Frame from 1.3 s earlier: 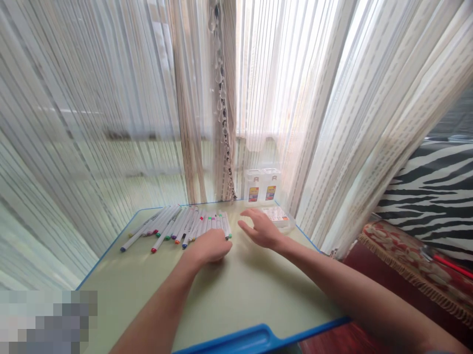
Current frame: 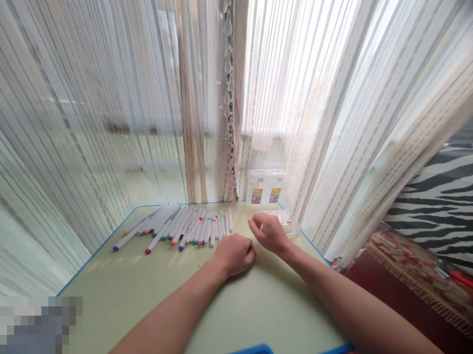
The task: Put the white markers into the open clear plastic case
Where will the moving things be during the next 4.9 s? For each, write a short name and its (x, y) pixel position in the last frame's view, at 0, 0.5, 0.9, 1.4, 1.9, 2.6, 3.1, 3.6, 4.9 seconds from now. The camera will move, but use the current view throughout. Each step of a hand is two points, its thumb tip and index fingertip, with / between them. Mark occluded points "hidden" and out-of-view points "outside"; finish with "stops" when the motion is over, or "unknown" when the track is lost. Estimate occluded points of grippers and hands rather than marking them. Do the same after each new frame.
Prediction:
small clear hinged plastic case: (285, 222) (285, 222) (272, 224) (273, 224) (257, 222) (245, 222) (252, 233) (253, 222) (263, 216)
left hand: (252, 249)/(247, 256) (251, 247)/(246, 254) (251, 248)/(247, 256) (252, 248)/(247, 257) (241, 228)/(242, 227) (236, 211)/(236, 213) (237, 211)/(246, 214) (250, 223)/(253, 221) (261, 225)/(261, 226)
right hand: (251, 221)/(258, 231) (252, 222)/(252, 227) (270, 237)/(269, 208) (276, 243)/(273, 213) (258, 226)/(257, 218) (261, 207)/(257, 208) (265, 206)/(254, 204) (268, 208)/(270, 211) (258, 214)/(261, 228)

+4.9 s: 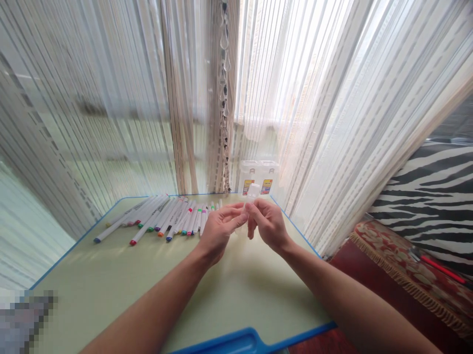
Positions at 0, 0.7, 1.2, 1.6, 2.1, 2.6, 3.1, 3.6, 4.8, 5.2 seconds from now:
small clear hinged plastic case: (249, 204) (246, 211) (238, 217) (235, 207) (231, 216) (231, 228) (232, 231) (235, 232) (238, 234) (233, 223)
left hand: (249, 215)/(250, 216) (238, 204)/(242, 207) (229, 204)/(227, 203) (218, 205)/(208, 197) (233, 217)/(231, 207) (232, 226)/(225, 216) (238, 229)/(227, 213) (220, 223)/(223, 217) (235, 222)/(234, 226) (227, 215)/(219, 213)
right hand: (247, 204)/(250, 218) (259, 195)/(260, 192) (248, 205)/(250, 199) (244, 211)/(252, 202) (242, 225)/(237, 206) (249, 213)/(244, 208) (257, 210)/(252, 219) (264, 212)/(256, 214) (260, 203)/(252, 200) (252, 206)/(250, 190)

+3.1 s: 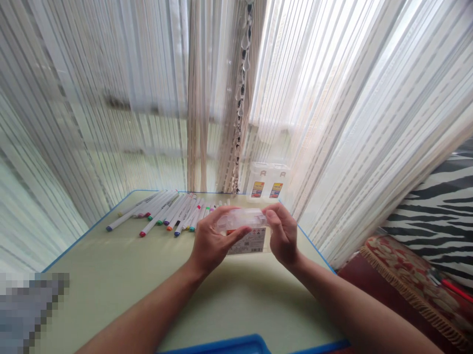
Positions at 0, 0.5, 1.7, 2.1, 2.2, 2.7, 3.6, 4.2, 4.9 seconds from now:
small clear hinged plastic case: (243, 231) (247, 232) (251, 234) (246, 222) (240, 215) (249, 203) (252, 231) (270, 262) (260, 275)
left hand: (249, 230)/(238, 212) (232, 222)/(234, 216) (247, 221)/(245, 226) (241, 214)/(231, 211) (220, 199)/(217, 201) (208, 192)/(205, 188) (236, 217)/(234, 219) (236, 235)/(237, 230) (231, 229)/(221, 239)
right hand: (269, 212)/(263, 220) (277, 215)/(268, 216) (273, 204)/(264, 201) (264, 207)/(262, 191) (268, 206)/(265, 191) (274, 200)/(267, 189) (269, 200)/(271, 201) (298, 249)/(299, 233) (288, 255)/(292, 241)

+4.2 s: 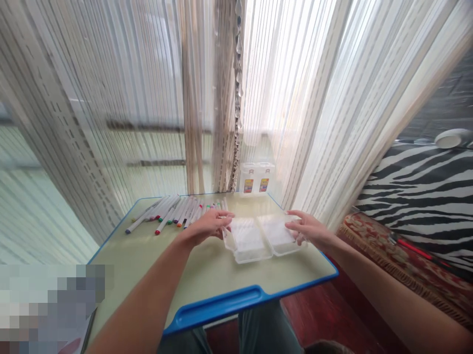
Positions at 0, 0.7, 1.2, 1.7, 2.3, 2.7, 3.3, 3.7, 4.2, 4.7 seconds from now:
small clear hinged plastic case: (262, 237) (257, 252) stops
white marker with light green cap: hidden (227, 205) (227, 205) (228, 202) (235, 195) (233, 201) (245, 205) (240, 205) (235, 200) (235, 201)
left hand: (235, 221)/(235, 218) (230, 218)/(223, 226) (224, 212)/(218, 224) (223, 214)/(220, 226) (226, 191)/(225, 190) (224, 199)/(224, 202) (233, 204)/(238, 207) (236, 207)/(233, 209) (229, 200)/(227, 204) (227, 199)/(230, 204)
right hand: (283, 226)/(284, 215) (276, 233)/(280, 223) (231, 208)/(236, 213) (227, 209)/(229, 207) (243, 196)/(239, 209) (240, 201)/(237, 204) (237, 208)/(241, 210) (237, 209)/(239, 210) (245, 199)/(240, 199) (242, 200)/(239, 202)

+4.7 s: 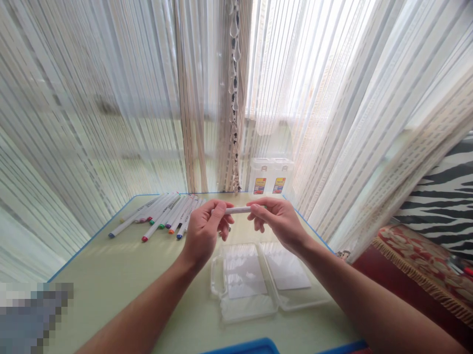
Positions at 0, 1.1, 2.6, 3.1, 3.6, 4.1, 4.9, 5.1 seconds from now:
white marker with light green cap: (238, 209) (248, 211) (249, 208) (250, 211) (251, 208) (251, 210) (250, 208) (247, 208)
left hand: (228, 204)/(233, 210) (242, 218)/(242, 213) (239, 212)/(242, 206) (235, 209)/(238, 213) (243, 217)/(244, 206) (233, 208)/(241, 207) (232, 206)/(235, 207) (227, 202)/(230, 204)
right hand: (250, 207)/(246, 208) (246, 212)/(255, 215) (251, 207)/(259, 214) (248, 211)/(258, 215) (251, 207)/(262, 215) (250, 209)/(260, 214) (249, 209)/(253, 212) (249, 208)/(248, 210)

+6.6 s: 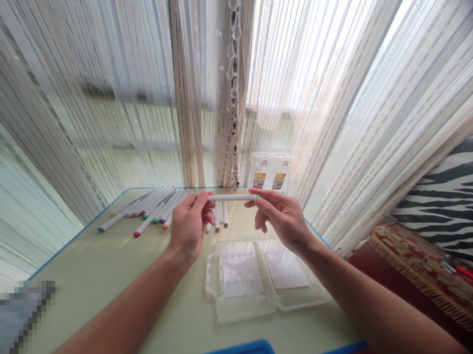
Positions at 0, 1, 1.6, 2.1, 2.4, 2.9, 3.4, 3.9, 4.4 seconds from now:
white marker with light green cap: (233, 198) (234, 198) (234, 197) (239, 194) (239, 197) (236, 198) (238, 197) (243, 211) (240, 199)
left hand: (212, 193)/(213, 196) (209, 192)/(214, 194) (212, 194)/(217, 194) (220, 200)/(221, 194) (224, 203)/(222, 198) (212, 199)/(221, 197) (216, 199)/(219, 196) (241, 216)/(228, 217) (225, 200)/(223, 199)
right hand: (257, 201)/(248, 193) (261, 194)/(252, 195) (256, 200)/(254, 196) (262, 193)/(257, 188) (258, 198)/(257, 194) (261, 195)/(256, 191) (261, 194)/(256, 192) (242, 215)/(261, 208) (259, 194)/(257, 198)

